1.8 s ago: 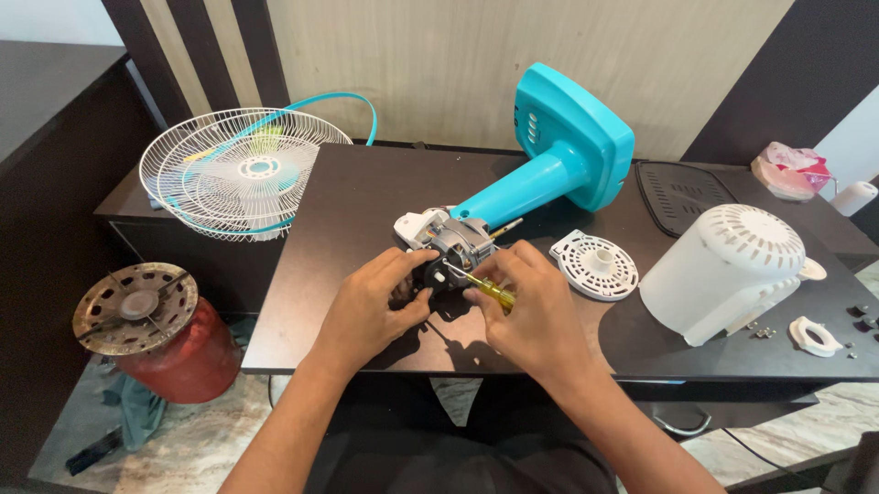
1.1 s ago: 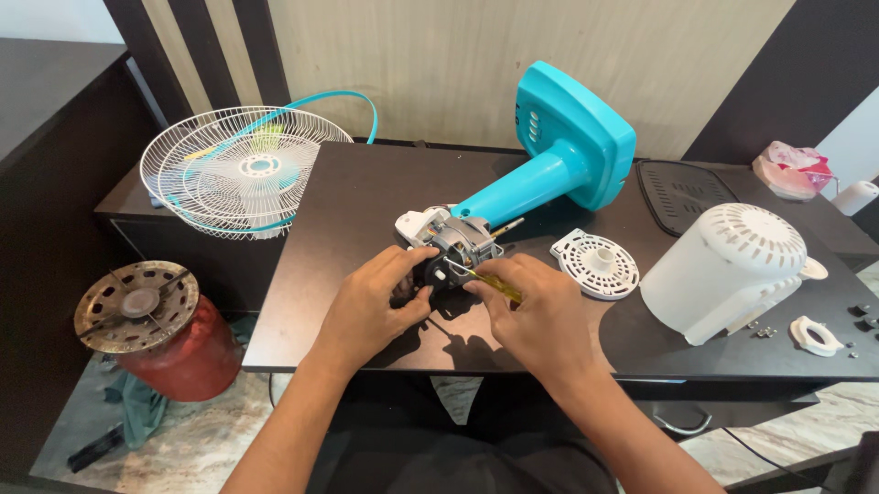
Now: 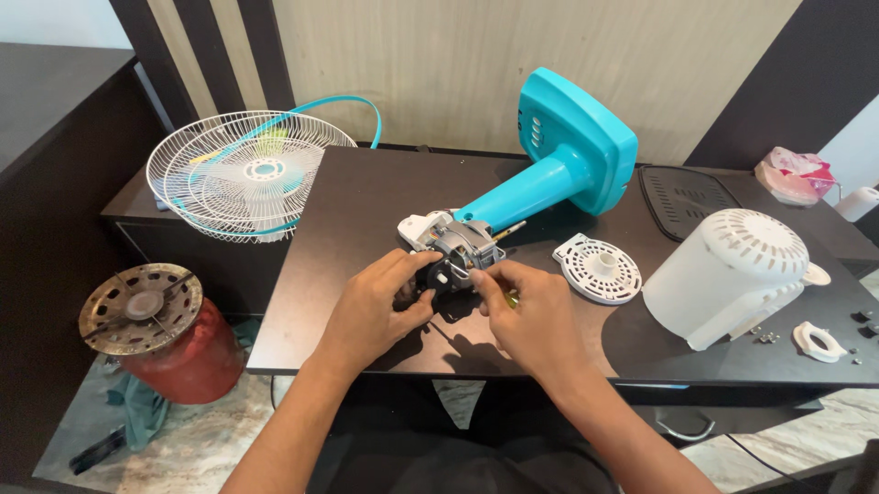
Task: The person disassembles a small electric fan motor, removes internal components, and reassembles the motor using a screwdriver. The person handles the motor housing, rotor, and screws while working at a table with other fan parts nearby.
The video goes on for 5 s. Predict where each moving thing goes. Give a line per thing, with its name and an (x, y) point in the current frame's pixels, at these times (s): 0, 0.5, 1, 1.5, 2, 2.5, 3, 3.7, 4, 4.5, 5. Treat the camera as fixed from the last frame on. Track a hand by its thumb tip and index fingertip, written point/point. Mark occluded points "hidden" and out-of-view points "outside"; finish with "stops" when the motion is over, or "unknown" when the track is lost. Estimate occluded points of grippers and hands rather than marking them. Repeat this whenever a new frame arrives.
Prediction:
yellow-handled screwdriver: (492, 288) (487, 287) (479, 285) (482, 287) (476, 277) (470, 280) (481, 284) (468, 279) (476, 279) (520, 259) (568, 276)
left hand: (433, 299)/(438, 257) (432, 300)/(437, 252) (432, 298)/(437, 255) (430, 297)/(436, 253) (431, 297)/(436, 255) (431, 296)/(436, 253) (432, 297)/(437, 254) (431, 297)/(437, 254) (431, 297)/(437, 253) (431, 296)/(435, 253) (427, 295)/(428, 241)
right hand: (471, 278)/(476, 277) (467, 279)/(471, 274) (461, 287)/(471, 279) (461, 296)/(474, 270) (474, 267)/(477, 281) (463, 286)/(470, 276) (469, 288)/(472, 267) (466, 286)/(468, 272) (466, 283)/(470, 273) (504, 262)/(501, 269) (550, 284)/(560, 278)

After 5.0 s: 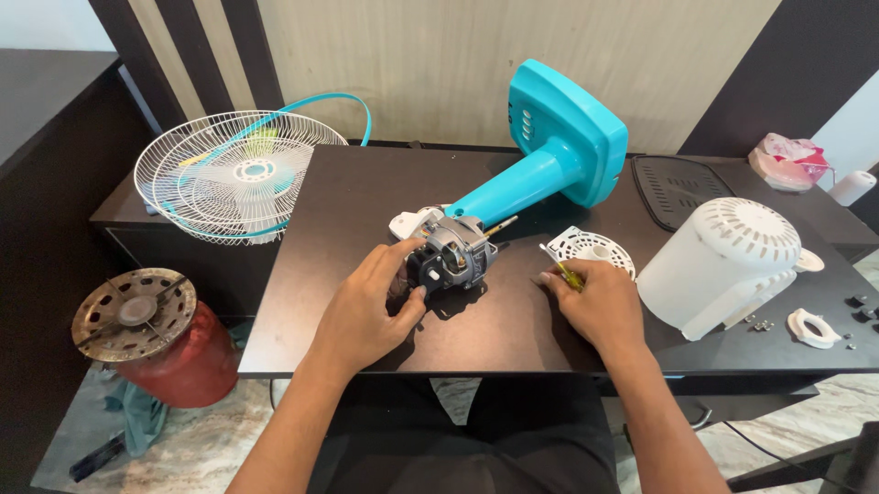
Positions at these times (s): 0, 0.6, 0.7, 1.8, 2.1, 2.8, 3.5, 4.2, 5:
yellow-handled screwdriver: (563, 270) (473, 293) (468, 296) (444, 294) (437, 295) (437, 300) (438, 301) (442, 299) (482, 332)
left hand: (421, 294)/(420, 240) (402, 293)/(409, 246) (403, 295)/(408, 248) (407, 299)/(413, 252) (408, 300)/(414, 254) (408, 301)/(412, 255) (407, 303)/(413, 255) (414, 304)/(414, 253) (426, 301)/(426, 258)
right hand: (546, 279)/(555, 272) (455, 304)/(458, 298) (447, 305)/(450, 294) (426, 301)/(434, 286) (425, 299)/(428, 286) (427, 300)/(432, 292) (428, 302)/(432, 287) (432, 300)/(441, 292) (468, 335)/(472, 316)

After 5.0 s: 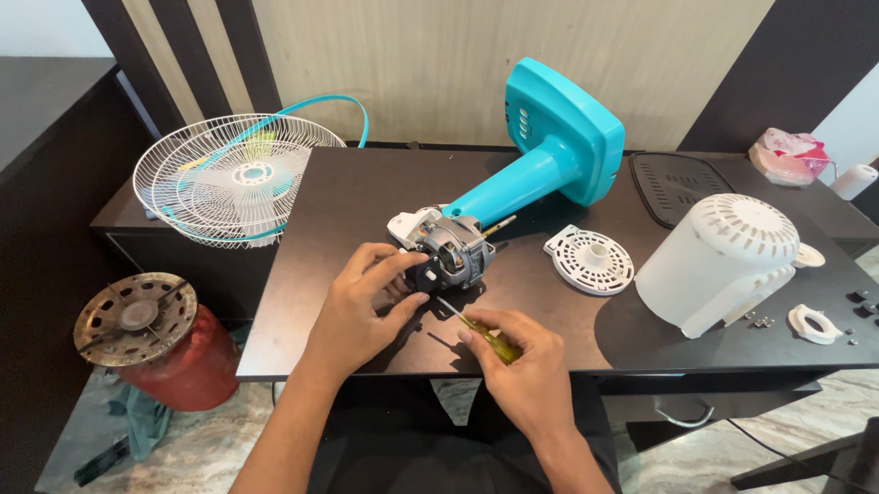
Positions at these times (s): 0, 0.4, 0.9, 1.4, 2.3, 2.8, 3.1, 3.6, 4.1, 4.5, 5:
yellow-handled screwdriver: (479, 331) (465, 331) (463, 328) (462, 330) (466, 324) (463, 324) stops
right hand: (466, 334)/(470, 314) (452, 334)/(455, 313) (448, 333)/(451, 310) (451, 333)/(454, 317) (447, 318)/(463, 312) (449, 325)/(461, 315) (447, 322)/(459, 311) (445, 332)/(457, 321) (441, 325)/(453, 311) (445, 317)/(451, 306) (439, 326)/(448, 308)

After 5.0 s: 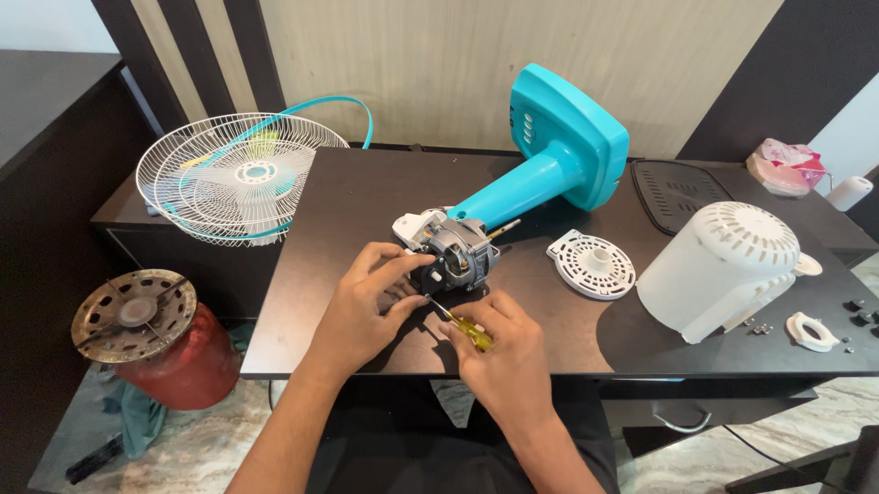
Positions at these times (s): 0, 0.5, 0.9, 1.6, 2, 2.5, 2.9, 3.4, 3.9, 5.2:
left hand: (421, 302)/(430, 261) (417, 301)/(430, 261) (412, 286)/(423, 244) (417, 283)/(421, 253) stops

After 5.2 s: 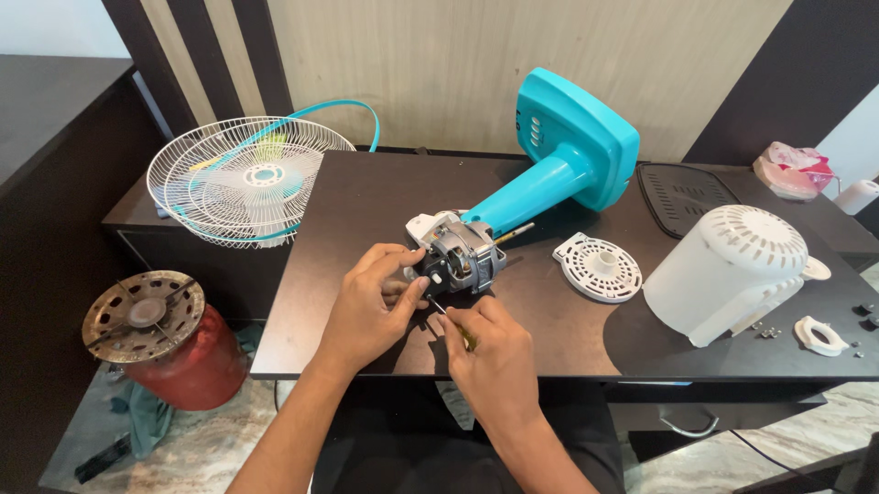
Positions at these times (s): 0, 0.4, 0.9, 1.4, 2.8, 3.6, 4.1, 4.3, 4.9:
yellow-handled screwdriver: (460, 329) (461, 329) (457, 328) (461, 325) (466, 332) (450, 318) (448, 314) (449, 313) (477, 294)
left hand: (423, 283)/(425, 257) (424, 281)/(424, 255) (423, 282)/(423, 256) (423, 282)/(421, 257) (425, 305)/(441, 250) stops
right hand: (443, 320)/(447, 315) (441, 328)/(451, 309) (445, 324)/(444, 311) (444, 315)/(447, 314) (448, 330)/(449, 307) (443, 324)/(442, 305) (447, 310)/(438, 316) (449, 313)/(441, 314) (458, 292)/(460, 270)

